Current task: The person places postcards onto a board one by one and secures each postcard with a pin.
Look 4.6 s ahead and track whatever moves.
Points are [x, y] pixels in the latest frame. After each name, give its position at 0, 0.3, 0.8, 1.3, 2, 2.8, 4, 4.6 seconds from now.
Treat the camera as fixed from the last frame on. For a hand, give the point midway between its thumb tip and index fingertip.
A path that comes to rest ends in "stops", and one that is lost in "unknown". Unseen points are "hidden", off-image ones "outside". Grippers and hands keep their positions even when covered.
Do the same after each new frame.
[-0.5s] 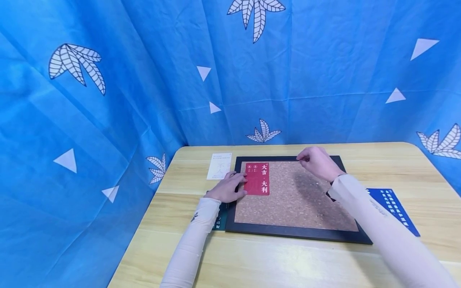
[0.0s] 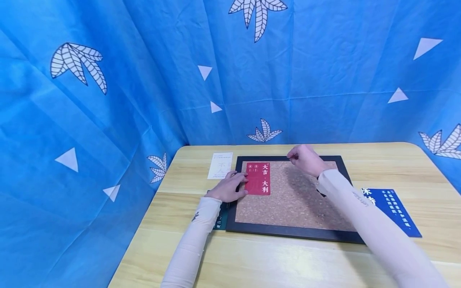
small metal thumbtack: [288, 158] [283, 159] [273, 162] [269, 163] hidden hidden hidden hidden
right hand: [288, 159] [282, 159] [278, 165] [269, 165] stops

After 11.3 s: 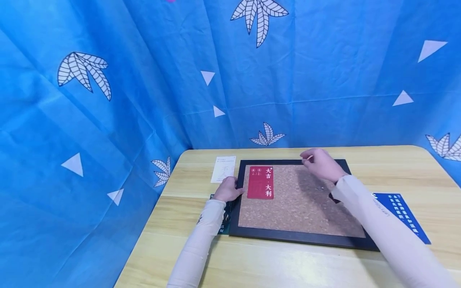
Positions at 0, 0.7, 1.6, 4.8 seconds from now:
right hand: [299, 159] [348, 173] [390, 206] unknown

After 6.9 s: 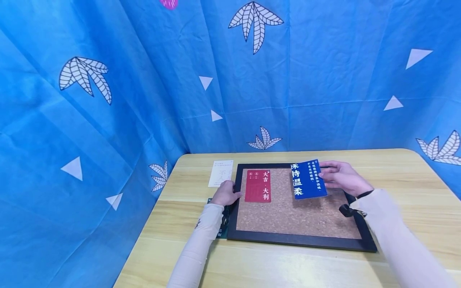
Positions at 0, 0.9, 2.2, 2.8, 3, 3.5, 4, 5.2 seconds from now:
blue postcard with white characters: [308, 179] [293, 185] [288, 185] stops
left hand: [236, 189] [236, 189] [236, 189] [236, 189] [236, 189] [236, 189] [236, 189] [260, 191]
right hand: [318, 170] [302, 177] [298, 180] stops

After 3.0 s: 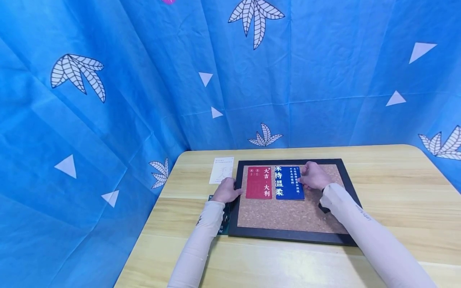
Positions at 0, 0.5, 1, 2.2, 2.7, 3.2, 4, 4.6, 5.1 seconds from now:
left hand: [237, 186] [237, 186] [237, 186] [261, 188] [270, 190] [274, 192] stops
right hand: [299, 178] [298, 179] [298, 181] [299, 181] [299, 181] [299, 181] [299, 181] [307, 180] [329, 179]

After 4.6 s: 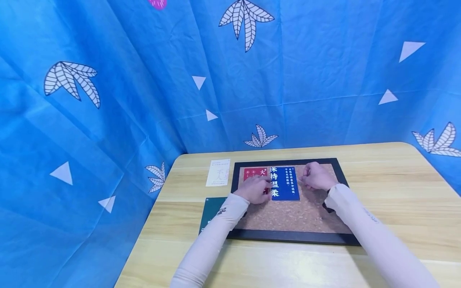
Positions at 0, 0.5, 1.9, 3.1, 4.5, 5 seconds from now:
small metal thumbtack: hidden [386, 247] [386, 247] hidden [384, 244] [382, 234]
right hand: [301, 180] [324, 178] [368, 219] [378, 249] [382, 244] [380, 231]

